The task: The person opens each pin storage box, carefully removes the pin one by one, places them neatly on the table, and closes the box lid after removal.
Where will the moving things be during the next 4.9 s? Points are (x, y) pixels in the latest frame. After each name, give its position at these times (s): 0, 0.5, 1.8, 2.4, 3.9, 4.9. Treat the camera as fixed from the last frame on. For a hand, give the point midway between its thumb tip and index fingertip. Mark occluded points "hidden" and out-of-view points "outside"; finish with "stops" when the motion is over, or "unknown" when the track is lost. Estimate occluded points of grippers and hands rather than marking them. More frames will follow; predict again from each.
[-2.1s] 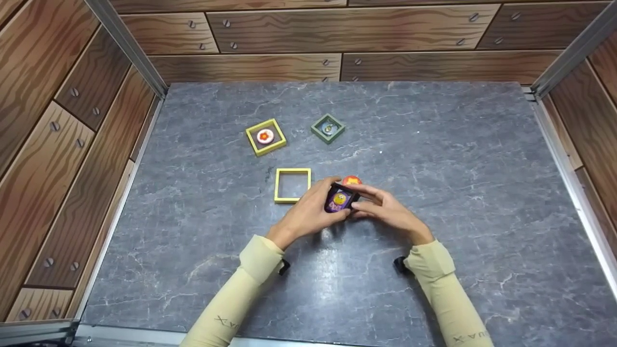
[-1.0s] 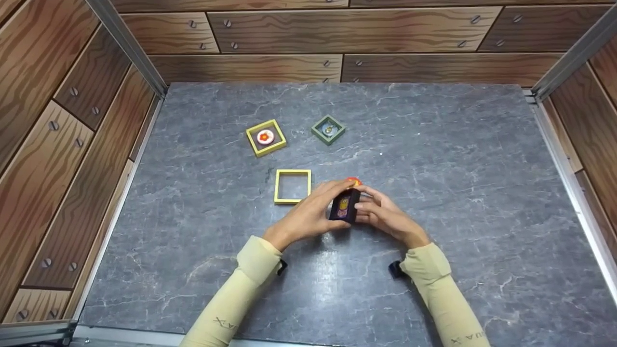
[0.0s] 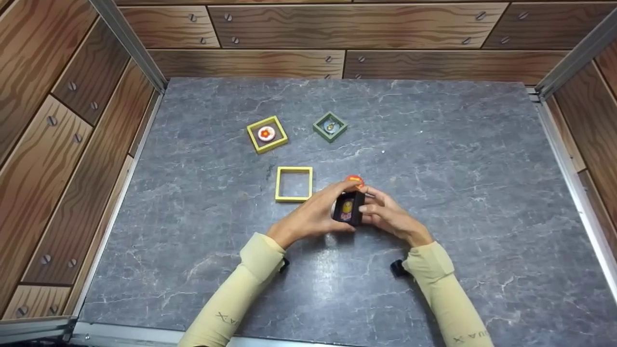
black square pin box: (348, 208) (347, 207) (338, 207) (336, 212) (329, 222) (306, 228)
round purple and yellow pin: (347, 210) (343, 207) (339, 209) (338, 213) (331, 222) (308, 228)
left hand: (364, 210) (358, 207) (348, 208) (349, 213) (329, 218) (305, 224)
right hand: (364, 206) (363, 205) (352, 211) (352, 217) (347, 226) (325, 233)

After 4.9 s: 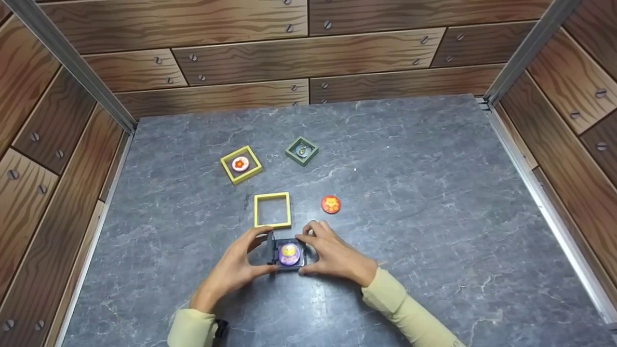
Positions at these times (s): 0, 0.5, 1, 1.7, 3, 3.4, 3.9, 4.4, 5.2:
black square pin box: (287, 254) (275, 255) stops
round purple and yellow pin: (289, 254) (277, 255) (275, 255) (274, 256) (274, 256) (285, 254) (313, 246) (330, 244) (334, 244)
left hand: (286, 250) (273, 253) stops
right hand: (307, 256) (296, 258) (293, 258) (287, 256) (279, 260) (290, 258) (317, 250) (334, 248) (337, 247)

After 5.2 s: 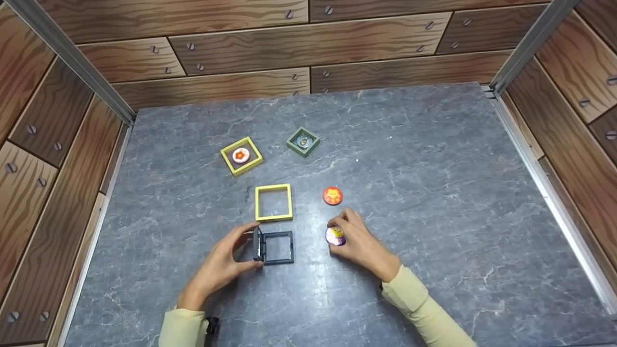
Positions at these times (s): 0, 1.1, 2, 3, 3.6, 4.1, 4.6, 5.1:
left hand: (271, 247) (273, 246) (281, 245) (289, 246) stops
right hand: (339, 239) (335, 233) (290, 232) (289, 235) (294, 237) stops

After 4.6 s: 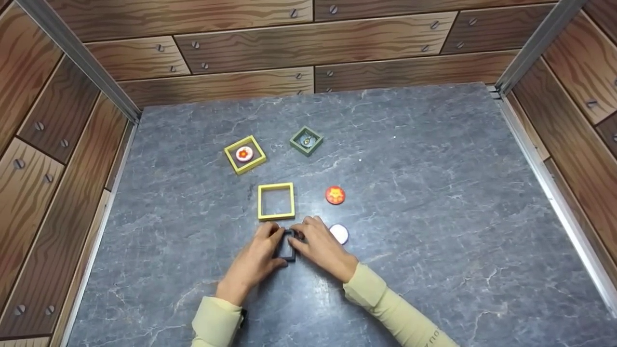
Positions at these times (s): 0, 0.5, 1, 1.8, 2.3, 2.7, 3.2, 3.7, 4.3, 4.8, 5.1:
left hand: (295, 246) (295, 246) (295, 246) (292, 246) (285, 207) (298, 173) (308, 154) (314, 147) stops
right hand: (300, 237) (299, 238) (299, 238) (297, 237) (303, 234) (305, 235) (310, 229) (316, 223) (320, 218) (325, 217) (329, 215)

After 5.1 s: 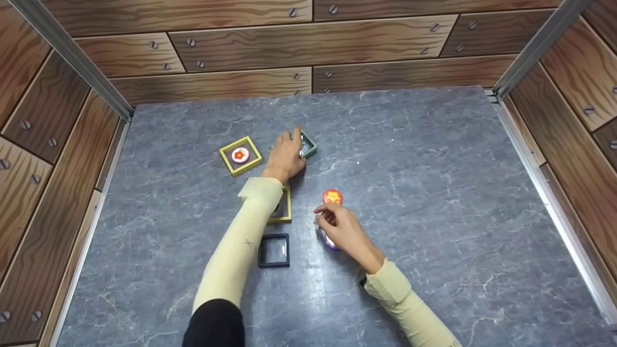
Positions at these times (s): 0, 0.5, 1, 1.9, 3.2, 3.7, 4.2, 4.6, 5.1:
green square pin box: (305, 146) (316, 162) (321, 188) (319, 207) (323, 218) (324, 218) (315, 218) (308, 216) (304, 214)
left hand: (311, 149) (322, 167) (329, 190) (335, 209) (337, 220) (334, 220) (327, 220) (322, 217) (317, 215)
right hand: (326, 219) (335, 205) (345, 193) (338, 206) (338, 212) (339, 213) (334, 212) (325, 217) (321, 217)

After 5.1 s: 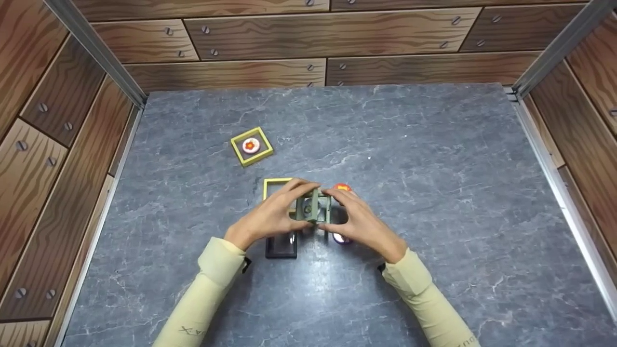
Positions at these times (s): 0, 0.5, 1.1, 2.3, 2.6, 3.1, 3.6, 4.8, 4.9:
green square pin box: (313, 207) (310, 205) (297, 204) (249, 194) (243, 191) (234, 194) (231, 197) (224, 197) (224, 196)
left hand: (326, 208) (314, 204) (296, 203) (248, 193) (242, 189) (235, 192) stops
right hand: (330, 211) (328, 211) (317, 210) (271, 200) (266, 197) (258, 201) (256, 206) (243, 200) (244, 200)

